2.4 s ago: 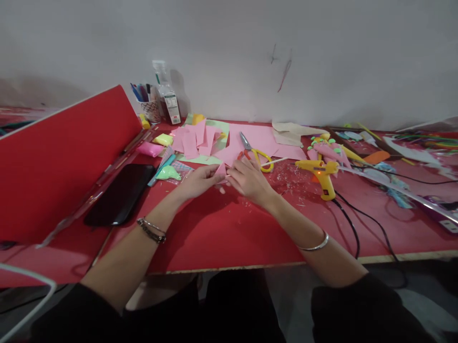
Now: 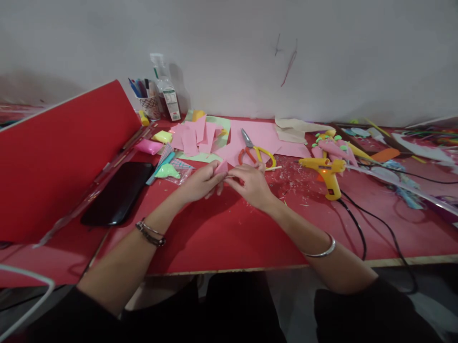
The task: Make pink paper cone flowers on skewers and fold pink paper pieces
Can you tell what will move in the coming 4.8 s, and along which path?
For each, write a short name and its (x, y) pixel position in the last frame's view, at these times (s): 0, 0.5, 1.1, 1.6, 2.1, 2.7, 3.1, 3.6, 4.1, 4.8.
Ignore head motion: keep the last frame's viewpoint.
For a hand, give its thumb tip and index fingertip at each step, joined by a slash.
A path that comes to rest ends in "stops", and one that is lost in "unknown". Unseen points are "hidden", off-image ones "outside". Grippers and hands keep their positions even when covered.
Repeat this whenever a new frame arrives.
wooden skewer: (250, 172) (250, 172) (248, 173) (249, 172) (250, 180) (248, 186) (247, 185) (252, 184) (251, 186) (254, 183)
bunch of pink paper strips: (223, 169) (225, 168) (224, 169) (226, 168) (227, 173) (230, 175) (232, 176) stops
left hand: (227, 175)/(224, 178) (226, 178)/(231, 167) (223, 178)/(216, 183) (223, 176)/(216, 186) (223, 181)/(217, 189) (226, 182)/(221, 192) (225, 180)/(216, 191) (225, 179)/(220, 190) (228, 188)/(219, 198) (225, 181)/(222, 195)
right hand: (225, 178)/(227, 183) (230, 173)/(230, 180) (227, 177)/(227, 180) (231, 172)/(231, 179) (225, 185)/(233, 185) (231, 179)/(229, 185) (227, 188)/(227, 186) (225, 186)/(229, 189) (228, 187)/(239, 199) (227, 186)/(224, 186)

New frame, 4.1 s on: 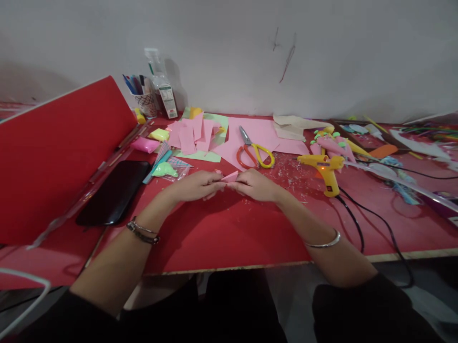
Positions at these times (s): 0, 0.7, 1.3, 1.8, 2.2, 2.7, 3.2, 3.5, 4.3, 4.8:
wooden skewer: (249, 184) (252, 180) (254, 180) (251, 181) (253, 180) (259, 176) (255, 184) (255, 181) stops
left hand: (226, 186)/(217, 196) (223, 179)/(220, 193) (223, 178)/(219, 194) (228, 181)/(216, 180) (225, 179)/(213, 190) (225, 173)/(219, 185) (230, 183)/(220, 187) (225, 175)/(215, 186) (229, 179)/(223, 181) (227, 176)/(219, 188)
right hand: (226, 185)/(238, 197) (225, 184)/(222, 184) (224, 183)/(222, 186) (230, 180)/(228, 188) (230, 181)/(223, 183) (230, 176)/(222, 177) (231, 184)/(232, 193) (226, 183)/(226, 188) (232, 180)/(237, 192) (229, 179)/(233, 186)

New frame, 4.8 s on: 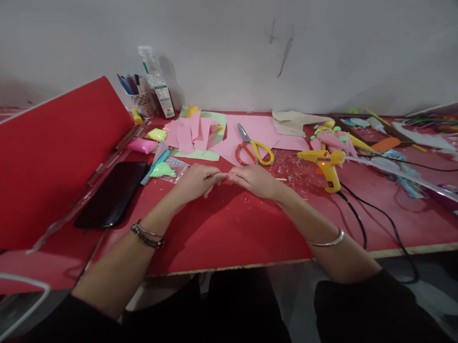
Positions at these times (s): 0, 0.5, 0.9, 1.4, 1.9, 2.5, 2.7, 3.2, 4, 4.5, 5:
wooden skewer: (256, 178) (257, 175) (258, 172) (258, 173) (254, 163) (245, 148) (224, 165) (209, 169) (211, 175) stops
bunch of pink paper strips: (229, 177) (225, 175) (225, 174) (224, 173) (224, 166) (193, 149) (217, 165) (230, 169) (224, 173) (224, 171) (227, 168)
left hand: (226, 174)/(218, 187) (222, 172)/(215, 188) (222, 170)/(215, 186) (220, 169)/(214, 185) (216, 163)/(215, 179) (192, 148)/(188, 162) (214, 166)/(209, 176) (220, 175)/(220, 176) (223, 168)/(224, 166) (221, 168)/(222, 167) (225, 170)/(229, 166)
right hand: (227, 177)/(232, 184) (226, 176)/(234, 178) (224, 174)/(234, 178) (224, 173)/(234, 177) (234, 166)/(236, 165) (246, 158)/(241, 154) (243, 159)/(239, 144) (233, 163)/(228, 164) (224, 175)/(225, 172) (227, 175)/(227, 170) (223, 177)/(224, 169)

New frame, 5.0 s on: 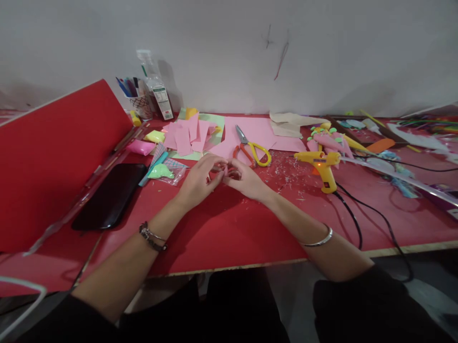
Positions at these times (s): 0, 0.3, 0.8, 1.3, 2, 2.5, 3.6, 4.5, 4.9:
left hand: (223, 171)/(227, 167) (221, 172)/(225, 169) (221, 171)/(219, 162) (222, 170)/(221, 171) (222, 170)/(224, 173) (218, 173)/(221, 175) (214, 170)/(215, 172) (217, 173)/(218, 176) (214, 171)/(214, 174)
right hand: (221, 178)/(221, 171) (223, 179)/(220, 169) (224, 177)/(220, 167) (225, 178)/(220, 171) (225, 178)/(219, 174) (222, 171)/(217, 171) (225, 162)/(227, 170) (226, 168)/(223, 170) (238, 155)/(235, 163)

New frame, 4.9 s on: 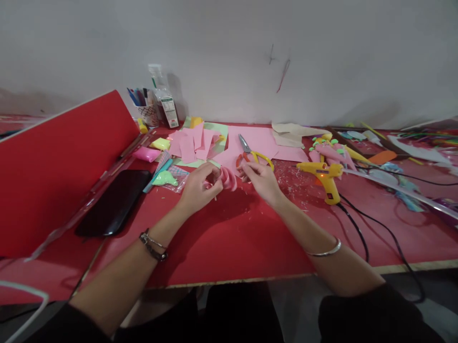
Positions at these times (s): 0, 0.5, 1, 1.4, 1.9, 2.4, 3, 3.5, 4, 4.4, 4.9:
left hand: (218, 180)/(218, 183) (219, 177)/(219, 180) (224, 181)/(222, 178) (223, 175)/(221, 170) (220, 172)/(217, 171) (217, 171)/(214, 172) (217, 171)/(214, 170) (217, 172)/(214, 171) (220, 176)/(220, 171) (224, 181)/(229, 178) (216, 176)/(221, 177)
right hand: (241, 164)/(238, 172) (229, 179)/(228, 170) (229, 179)/(228, 172) (226, 185)/(226, 175) (225, 191)/(222, 174) (224, 191)/(218, 177) (223, 191)/(219, 177) (225, 189)/(219, 177) (233, 185)/(224, 175) (234, 180)/(231, 179) (237, 178)/(239, 181)

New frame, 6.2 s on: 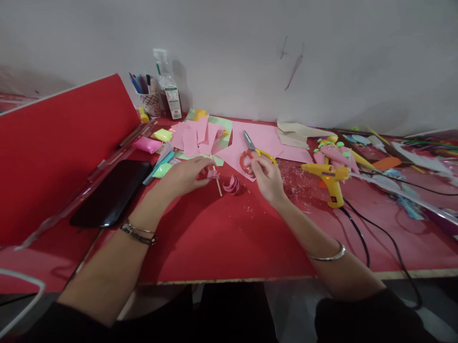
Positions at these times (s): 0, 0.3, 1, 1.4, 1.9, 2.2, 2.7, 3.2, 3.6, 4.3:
wooden skewer: (218, 181) (217, 180) (219, 191) (217, 182) stops
bunch of pink paper strips: (213, 173) (225, 174) (234, 176) (236, 171) (233, 174) (231, 170) (232, 170) (233, 170) (230, 171) (224, 172)
curled pink paper strip: hidden hidden hidden hidden hidden hidden hidden (241, 169) (246, 165) (236, 179)
left hand: (208, 179)/(216, 168) (224, 177)/(228, 157) (227, 177)/(237, 169) (228, 176)/(228, 168) (233, 176)/(233, 177) (229, 172)/(230, 173) (229, 175)/(231, 176) (228, 176)/(230, 178) (233, 182)/(230, 181) (225, 168)/(229, 167)
right hand: (251, 161)/(246, 170) (235, 177)/(236, 168) (232, 181)/(233, 172) (236, 176)/(237, 170) (234, 181)/(229, 179) (236, 179)/(238, 175) (237, 174)/(240, 169) (249, 166)/(249, 167) (250, 165)/(256, 168) (232, 180)/(238, 179)

